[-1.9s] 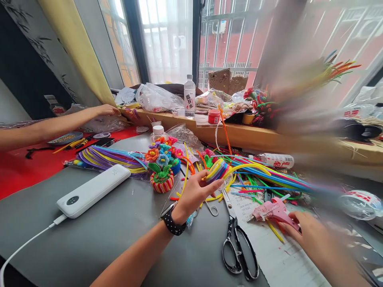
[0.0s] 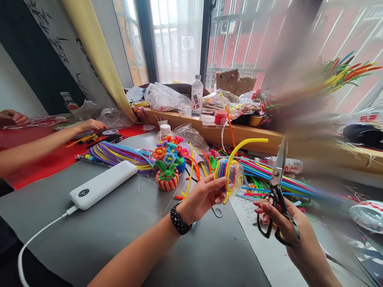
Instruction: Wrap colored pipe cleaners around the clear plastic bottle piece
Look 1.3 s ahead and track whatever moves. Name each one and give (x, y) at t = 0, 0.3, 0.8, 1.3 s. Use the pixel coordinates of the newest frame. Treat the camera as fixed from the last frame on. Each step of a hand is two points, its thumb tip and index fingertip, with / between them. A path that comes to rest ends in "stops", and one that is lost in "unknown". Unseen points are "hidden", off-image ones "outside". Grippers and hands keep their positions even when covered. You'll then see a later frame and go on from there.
black-handled scissors: (276, 194) (261, 173) (258, 176) (254, 177)
left hand: (228, 179)/(228, 184) (234, 186)/(234, 187) (236, 189)/(237, 187) (235, 189)/(233, 192)
right hand: (261, 204)/(263, 204) (246, 189)/(248, 177) (238, 192)/(249, 179) (235, 198)/(247, 179)

